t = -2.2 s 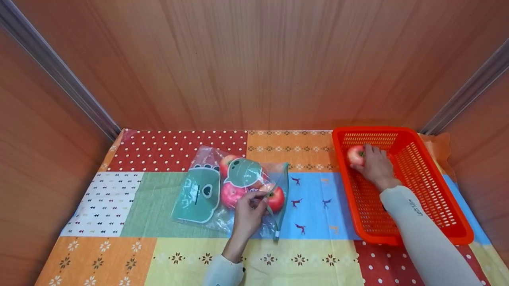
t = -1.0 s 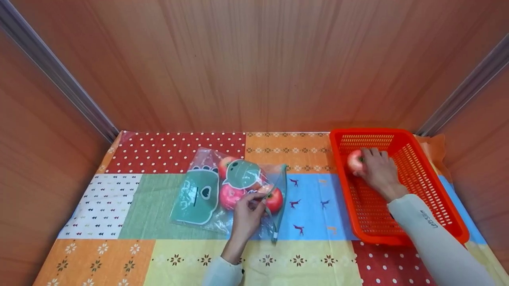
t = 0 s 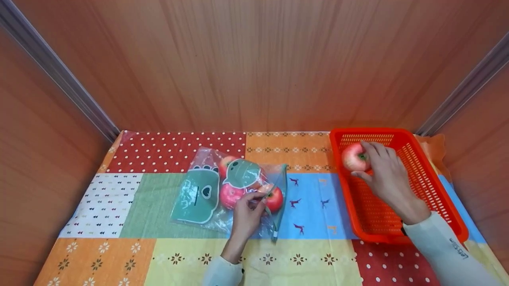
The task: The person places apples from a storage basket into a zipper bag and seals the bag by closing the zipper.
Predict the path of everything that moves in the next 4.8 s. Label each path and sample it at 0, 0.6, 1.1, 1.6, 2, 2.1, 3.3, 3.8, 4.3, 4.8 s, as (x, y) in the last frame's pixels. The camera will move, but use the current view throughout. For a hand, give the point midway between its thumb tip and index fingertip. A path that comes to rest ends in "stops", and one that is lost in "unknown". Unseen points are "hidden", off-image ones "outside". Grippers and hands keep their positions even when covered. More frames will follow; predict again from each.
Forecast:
red apple: (355, 158) (332, 171) (315, 185) (302, 196) (296, 199) (296, 199) (281, 199) (277, 200) (273, 201) (271, 199)
right hand: (354, 160) (330, 174) (311, 188) (298, 198) (293, 200) (292, 200) (277, 201) (271, 201) (267, 201) (265, 201)

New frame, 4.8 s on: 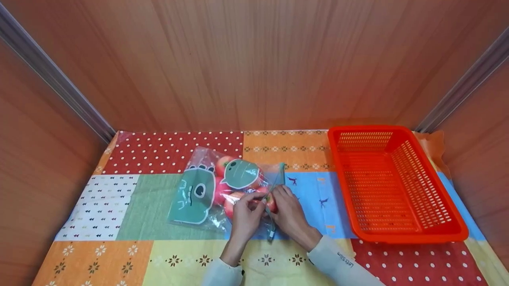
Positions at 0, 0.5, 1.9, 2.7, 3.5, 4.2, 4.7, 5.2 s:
left hand: (262, 198) (262, 198) (261, 200) (262, 201) (263, 202) (263, 214) (263, 235) (253, 232)
right hand: (263, 201) (269, 199) (279, 169) stops

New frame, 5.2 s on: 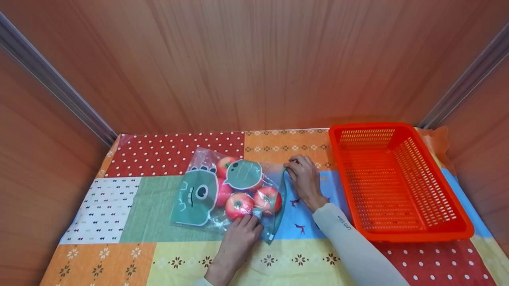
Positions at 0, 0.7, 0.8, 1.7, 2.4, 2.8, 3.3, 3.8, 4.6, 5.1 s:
red apple: (268, 200) (268, 200) (268, 200) (268, 200) (268, 201) (267, 198) (263, 193) (261, 187) (259, 178) (262, 173)
clear zipper bag with green dinosaur print: (229, 194) (229, 194) (229, 194) (230, 193) (232, 191) (234, 189) (234, 187) (236, 185) (242, 181) (247, 179)
left hand: (256, 232) (258, 238) (257, 237) (258, 238) (257, 227) (252, 221) (239, 211) (232, 202) (221, 191) (214, 184)
right hand: (280, 166) (281, 166) (281, 166) (282, 166) (285, 165) (286, 164) (286, 163) (288, 162) (296, 158) (301, 156)

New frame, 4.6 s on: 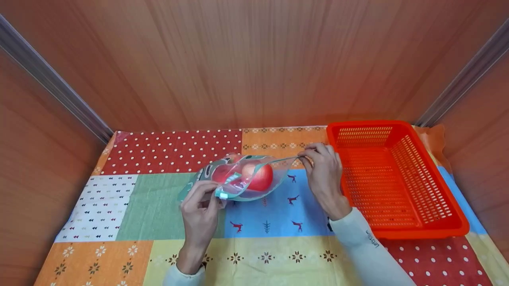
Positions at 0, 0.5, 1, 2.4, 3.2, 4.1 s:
red apple: (258, 176) (261, 171) (270, 169) (289, 172) (302, 177) (313, 180)
clear zipper bag with green dinosaur print: (240, 179) (246, 176) (251, 174) (267, 174) (279, 175) (287, 176)
left hand: (219, 189) (212, 182) (210, 177) (209, 164) (216, 155) (224, 148)
right hand: (295, 156) (300, 153) (308, 151) (333, 142) (349, 136) (361, 131)

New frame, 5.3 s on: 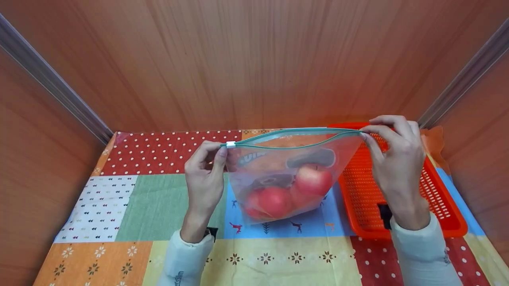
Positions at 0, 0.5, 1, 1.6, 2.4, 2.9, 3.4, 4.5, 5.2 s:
red apple: (313, 180) (314, 180) (314, 180) (316, 178) (324, 182) (319, 183) hidden (294, 187) (302, 179)
clear zipper bag with green dinosaur print: (287, 176) (287, 175) (288, 175) (288, 174) (293, 174) (301, 175) (305, 181) (274, 176) (275, 177)
right hand: (359, 129) (360, 131) (360, 131) (352, 127) (246, 146) (229, 143) (233, 142) (273, 132) (305, 133)

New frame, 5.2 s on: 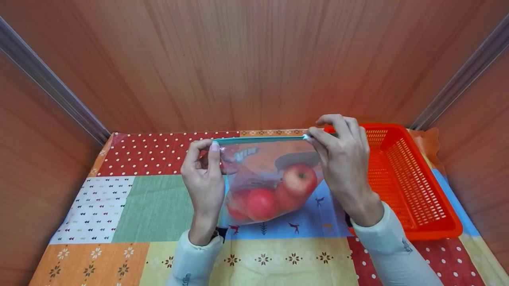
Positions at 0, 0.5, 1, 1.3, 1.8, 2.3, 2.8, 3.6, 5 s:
red apple: (299, 180) (299, 182) (298, 182) (296, 182) (298, 184) (301, 192) (300, 214) hidden hidden
clear zipper bag with green dinosaur print: (272, 178) (273, 178) (273, 178) (271, 178) (273, 180) (274, 187) (273, 201) (266, 228) (260, 240)
left hand: (215, 145) (211, 145) (209, 144) (205, 145) (205, 146) (208, 151) (212, 162) (222, 200) (221, 247)
right hand: (302, 135) (319, 135) (331, 136) (339, 134) (342, 139) (347, 158) (340, 187) (317, 230) (302, 261)

